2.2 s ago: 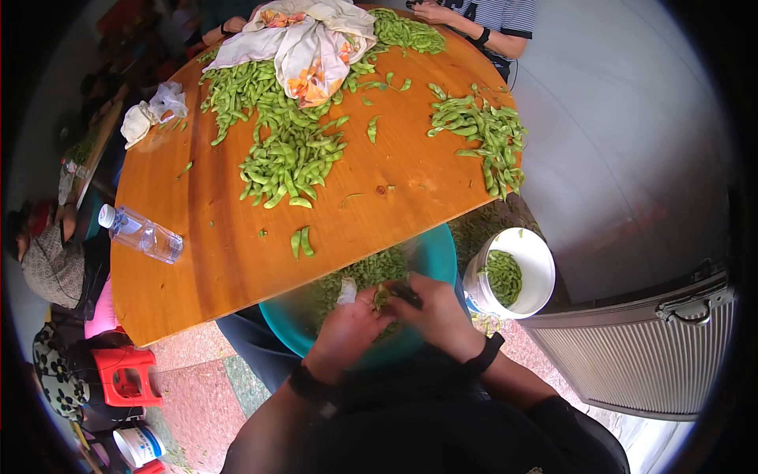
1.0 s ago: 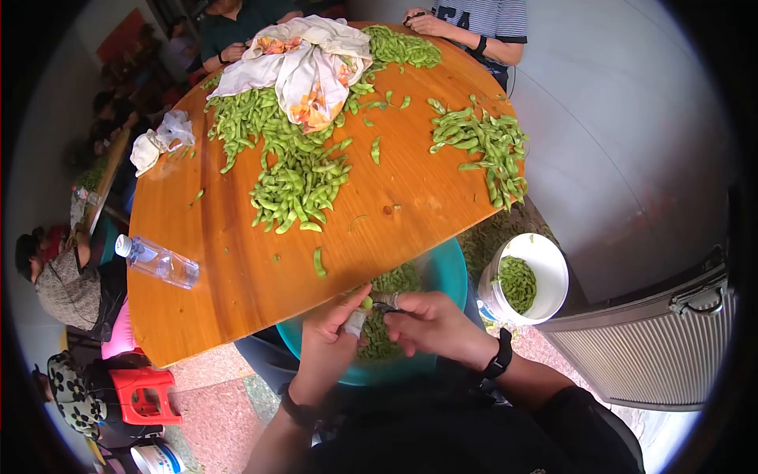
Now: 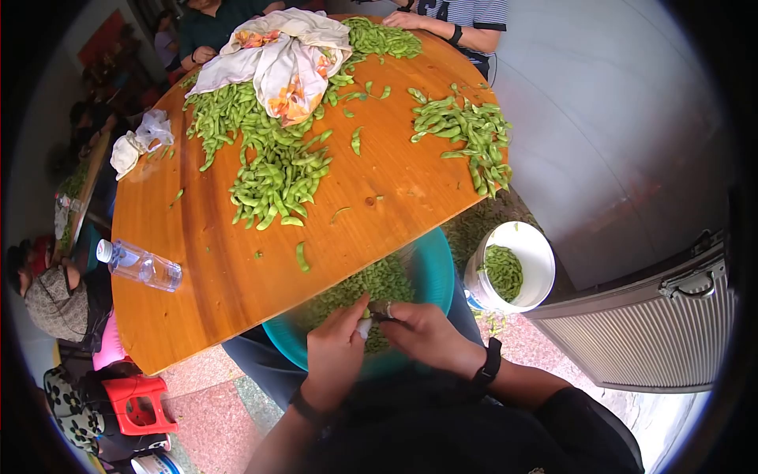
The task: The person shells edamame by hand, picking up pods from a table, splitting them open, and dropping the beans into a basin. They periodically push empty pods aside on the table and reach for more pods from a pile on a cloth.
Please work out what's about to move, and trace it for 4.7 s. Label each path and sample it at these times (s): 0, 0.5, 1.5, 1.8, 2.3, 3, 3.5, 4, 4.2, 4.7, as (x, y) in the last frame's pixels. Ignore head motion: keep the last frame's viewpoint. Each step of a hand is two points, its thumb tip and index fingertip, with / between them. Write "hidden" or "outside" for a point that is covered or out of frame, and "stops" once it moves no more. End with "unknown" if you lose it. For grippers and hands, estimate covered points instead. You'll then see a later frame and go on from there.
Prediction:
small dark shelling tool: (381, 314) (381, 306) (519, 249) (497, 268) (405, 238) (329, 247) (336, 241) (339, 249) (343, 248) (373, 217)
short green edamame pod: hidden hidden hidden hidden hidden (314, 249) (318, 247) (323, 243) (321, 246) (351, 220)
left hand: (362, 324)/(366, 297) (355, 312)/(360, 297) (315, 277)/(295, 251) (434, 244)/(443, 215) (295, 234)/(300, 219) (310, 264)/(311, 238) (306, 253)/(317, 233) (318, 260)/(327, 231) (317, 255)/(326, 225) (344, 289)/(356, 270)
right hand: (383, 327)/(387, 335) (378, 319)/(370, 322) (517, 261)/(520, 266) (500, 279)/(502, 282) (412, 250)/(393, 235) (327, 258)/(319, 263) (335, 251)/(323, 254) (334, 258)/(321, 251) (334, 258)/(325, 254) (367, 231)/(359, 225)

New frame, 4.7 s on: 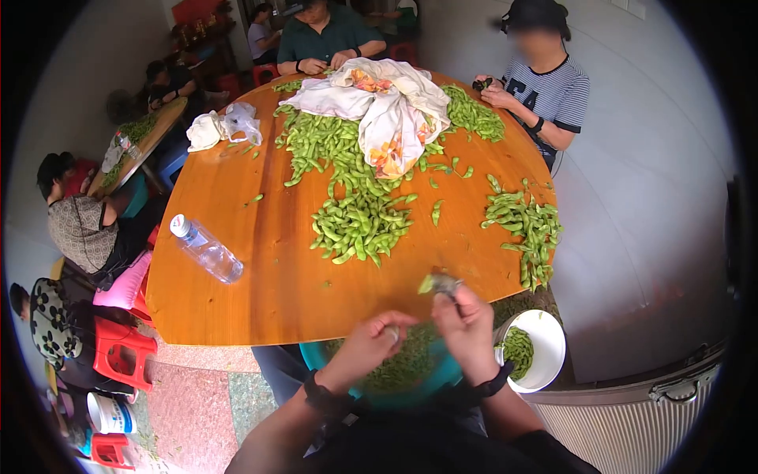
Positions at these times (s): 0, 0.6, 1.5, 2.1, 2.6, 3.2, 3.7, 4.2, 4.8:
small dark shelling tool: (445, 288) (481, 264) (410, 301) (417, 300) (441, 283) (432, 294) (425, 314) (434, 299) (435, 304)
short green edamame pod: (426, 284) (461, 244) stops
green edamame pod: hidden hidden (397, 295) (394, 301) (429, 273) (406, 296) (406, 312) (412, 311) (413, 311)
left hand: (399, 335)/(413, 323) (348, 257)/(347, 246) (388, 310)/(395, 281) (387, 309)/(399, 289) (377, 295)/(382, 286) (398, 307)/(407, 292) (397, 312)/(406, 300) (393, 317)/(406, 306) (396, 318)/(407, 301)
right hand: (438, 298)/(433, 291) (477, 272)/(471, 269) (407, 309)/(404, 317) (411, 306)/(403, 305) (436, 285)/(428, 279) (422, 298)/(426, 292) (412, 315)/(418, 320) (421, 305)/(426, 313) (419, 309)/(423, 315)

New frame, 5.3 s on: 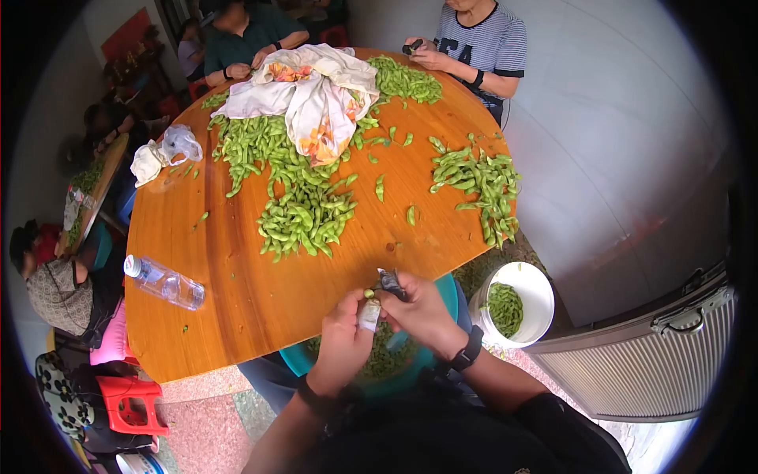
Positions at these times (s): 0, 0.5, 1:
small dark shelling tool: (391, 283) (418, 285) (387, 290)
left hand: (367, 308)/(373, 297) (365, 308)/(375, 301) (360, 300)/(364, 282)
right hand: (376, 294)/(381, 301) (401, 290)/(403, 295) (394, 304)/(390, 308)

